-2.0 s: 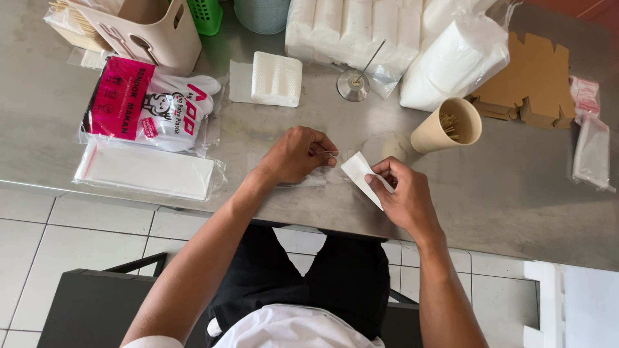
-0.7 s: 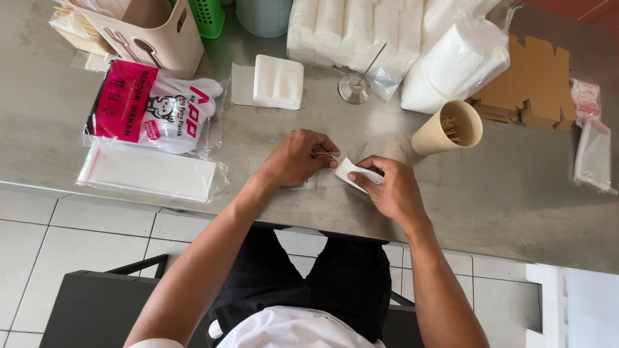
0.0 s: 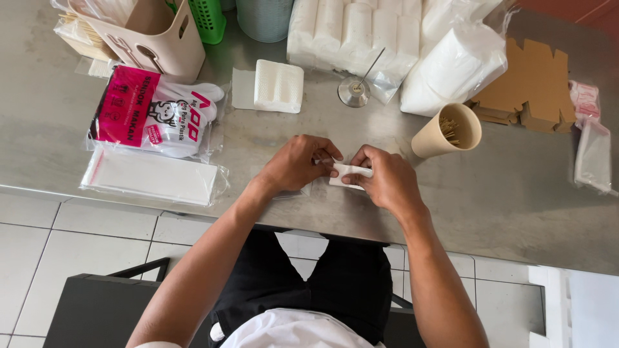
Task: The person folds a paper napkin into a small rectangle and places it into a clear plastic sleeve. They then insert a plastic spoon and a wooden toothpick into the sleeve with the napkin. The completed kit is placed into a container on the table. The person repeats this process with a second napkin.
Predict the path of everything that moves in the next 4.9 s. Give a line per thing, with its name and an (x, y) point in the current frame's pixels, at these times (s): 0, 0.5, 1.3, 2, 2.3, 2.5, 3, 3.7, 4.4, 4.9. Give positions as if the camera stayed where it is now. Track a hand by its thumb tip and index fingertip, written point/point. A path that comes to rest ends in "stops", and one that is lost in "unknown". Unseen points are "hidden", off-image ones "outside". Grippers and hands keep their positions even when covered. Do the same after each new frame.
folded white paper napkin: (352, 176) (347, 177) (351, 174) (336, 176) (331, 176) (335, 178) (353, 171) (342, 168) (334, 170) (325, 164)
clear plastic sleeve: (304, 180) (307, 180) (308, 179) (308, 180) (308, 181) (311, 180) (346, 170) (339, 167) (333, 169) (329, 165)
left hand: (333, 169)/(340, 161) (337, 177)/(343, 161) (336, 174)/(339, 159) (342, 173)/(342, 158) (339, 174)/(342, 159) (342, 177)/(346, 162) (310, 168)/(314, 154) (307, 167)/(301, 147) stops
right hand: (346, 180)/(355, 169) (336, 187)/(353, 166) (373, 176)/(378, 172) (355, 177)/(363, 173) (351, 176)/(359, 170) (352, 182)/(360, 155) (374, 175)/(371, 169) (364, 173)/(373, 172) (356, 179)/(360, 175) (345, 177)/(353, 167)

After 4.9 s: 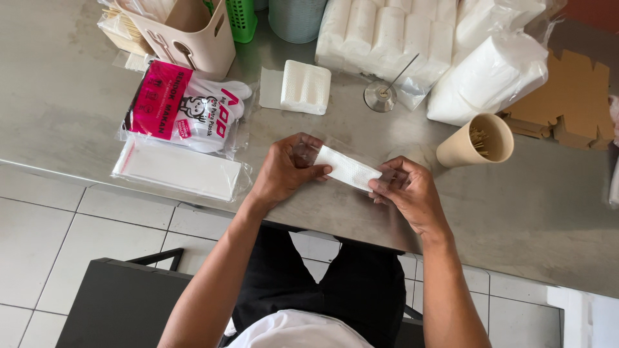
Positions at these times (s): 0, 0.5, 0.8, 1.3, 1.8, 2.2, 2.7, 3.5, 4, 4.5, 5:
folded white paper napkin: (348, 168) (345, 167) (341, 165) (338, 166) (336, 165) (332, 158) (329, 160) (323, 156) (346, 147) (354, 145) (352, 143)
clear plastic sleeve: (352, 169) (349, 168) (348, 167) (349, 169) (350, 169) (347, 162) (343, 164) (335, 159) (355, 149) (363, 147) (361, 146)
left hand: (327, 169)/(321, 147) (329, 169)/(321, 147) (330, 167)/(323, 150) (327, 166)/(324, 156) (324, 161)/(313, 163) (318, 154)/(304, 162) (315, 152)/(306, 166) (313, 149)/(299, 161) (314, 149)/(305, 161) (310, 156)/(315, 151) (310, 151)/(317, 149)
right hand: (368, 182)/(376, 173) (369, 181)/(372, 179) (365, 180)/(373, 178) (360, 176)/(364, 170) (361, 175)/(369, 172) (384, 172)/(385, 164) (386, 170)/(385, 160) (306, 102)/(306, 95) (228, 97)/(211, 98) (224, 105)/(217, 104) (218, 107)/(209, 102)

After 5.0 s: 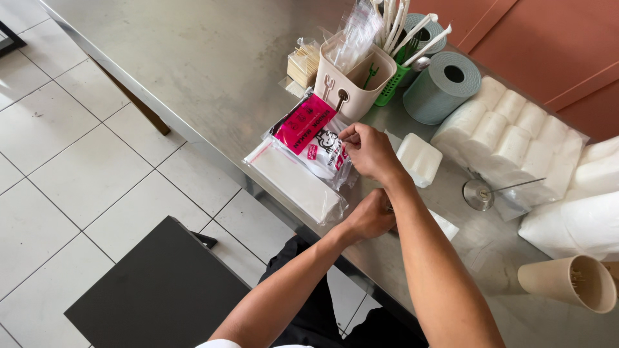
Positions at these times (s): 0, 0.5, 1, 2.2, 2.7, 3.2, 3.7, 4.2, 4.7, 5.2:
folded white paper napkin: (443, 224) (441, 224) (447, 228) (426, 221) stops
white plastic spoon: hidden (341, 134) (354, 139) (520, 280) (492, 268) (482, 262) (467, 252) (459, 248) (446, 243) (442, 236)
left hand: (399, 213)/(407, 214) (404, 216)/(409, 207) (412, 217)/(412, 215) (419, 219)/(405, 216) (417, 219)/(404, 215) (421, 220)/(409, 217) (420, 221)/(411, 218) (417, 221)/(411, 217) stops
right hand: (346, 146)/(341, 139) (350, 140)/(341, 130) (364, 145)/(363, 146) (519, 278)/(561, 298) (513, 277)/(532, 287) (516, 277)/(513, 279) (500, 269)/(499, 271) (493, 263)/(486, 264) (478, 260)/(477, 259) (476, 253)/(478, 259)

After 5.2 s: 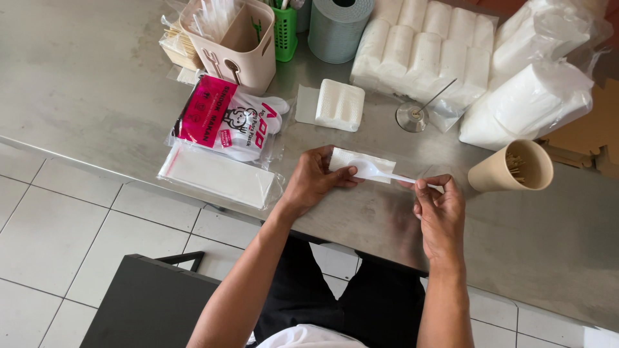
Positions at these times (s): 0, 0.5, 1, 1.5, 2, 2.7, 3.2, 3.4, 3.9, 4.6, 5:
clear plastic sleeve: (381, 170) (380, 169) (377, 168) (375, 167) (374, 167) (373, 167) (371, 168) (371, 169) (368, 168) (377, 168) (379, 168)
white plastic spoon: (384, 173) (386, 174) (376, 170) (372, 167) (369, 168) (371, 169) (374, 170) (373, 171) (365, 171) (375, 171) (376, 171)
left hand: (352, 169)/(337, 169) (351, 168)/(338, 168) (354, 168)/(347, 164) (357, 168)/(347, 164) (357, 168)/(344, 164) (349, 159)/(348, 158) (347, 160)/(345, 160) (345, 161)/(342, 162) (344, 161)/(338, 164) (353, 163)/(333, 181) (354, 162)/(327, 178)
right hand: (419, 177)/(423, 181) (436, 183)/(436, 187) (425, 179)/(430, 180) (421, 176)/(430, 174) (411, 178)/(428, 171) (413, 179)/(422, 167) (417, 182)/(434, 178) (417, 184)/(435, 182) (472, 178)/(480, 172) (532, 167)/(520, 160) (542, 176)/(529, 175)

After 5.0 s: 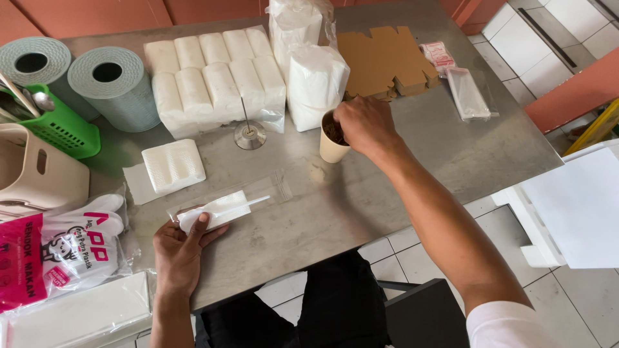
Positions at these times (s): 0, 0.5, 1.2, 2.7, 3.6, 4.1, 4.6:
folded white paper napkin: (216, 212) (215, 212) (215, 212) (217, 209) (212, 211) (207, 210) (203, 208)
clear plastic sleeve: (232, 204) (232, 204) (231, 204) (233, 202) (229, 204) (224, 202) (221, 197)
white plastic spoon: (232, 208) (232, 208) (230, 209) (229, 207) (226, 209) (221, 207) (217, 204)
wooden toothpick: hidden hidden (341, 114) (260, 191) (241, 203) (234, 206) (233, 201)
left hand: (206, 214)/(188, 246) (206, 214)/(207, 229) (204, 211)/(207, 211) (204, 211)/(208, 210) (200, 212)/(205, 210) (193, 211)/(201, 209) (194, 209)/(200, 211)
right hand: (363, 127)/(353, 133) (345, 127)/(334, 122) (352, 112)/(352, 107) (277, 183)/(273, 182) (258, 195)/(272, 176) (278, 167)/(281, 160) (257, 185)/(259, 187)

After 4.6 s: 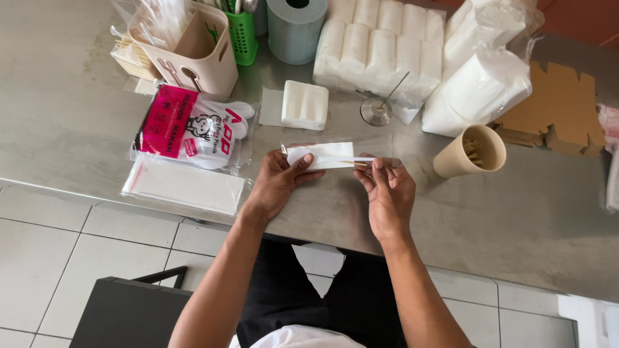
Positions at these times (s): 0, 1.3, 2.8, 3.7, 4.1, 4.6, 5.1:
folded white paper napkin: (321, 156) (341, 173) (362, 179) (364, 189) stops
clear plastic sleeve: (340, 155) (346, 161) (368, 167) (369, 175) stops
white plastic spoon: (334, 159) (348, 170) (367, 173) (369, 182) stops
wooden toothpick: (348, 163) (345, 178) (365, 188) (367, 200) stops
left hand: (315, 153)/(315, 157) (335, 191)/(335, 175) (368, 141)/(367, 132) (361, 146)/(373, 137) (356, 147)/(372, 142) (370, 151)/(374, 143) (376, 154)/(380, 141)
right hand: (377, 161)/(377, 163) (356, 157)/(370, 148) (389, 145)/(389, 143) (393, 145)/(393, 137) (396, 149)/(395, 152) (401, 150)/(393, 146) (392, 152)/(408, 132)

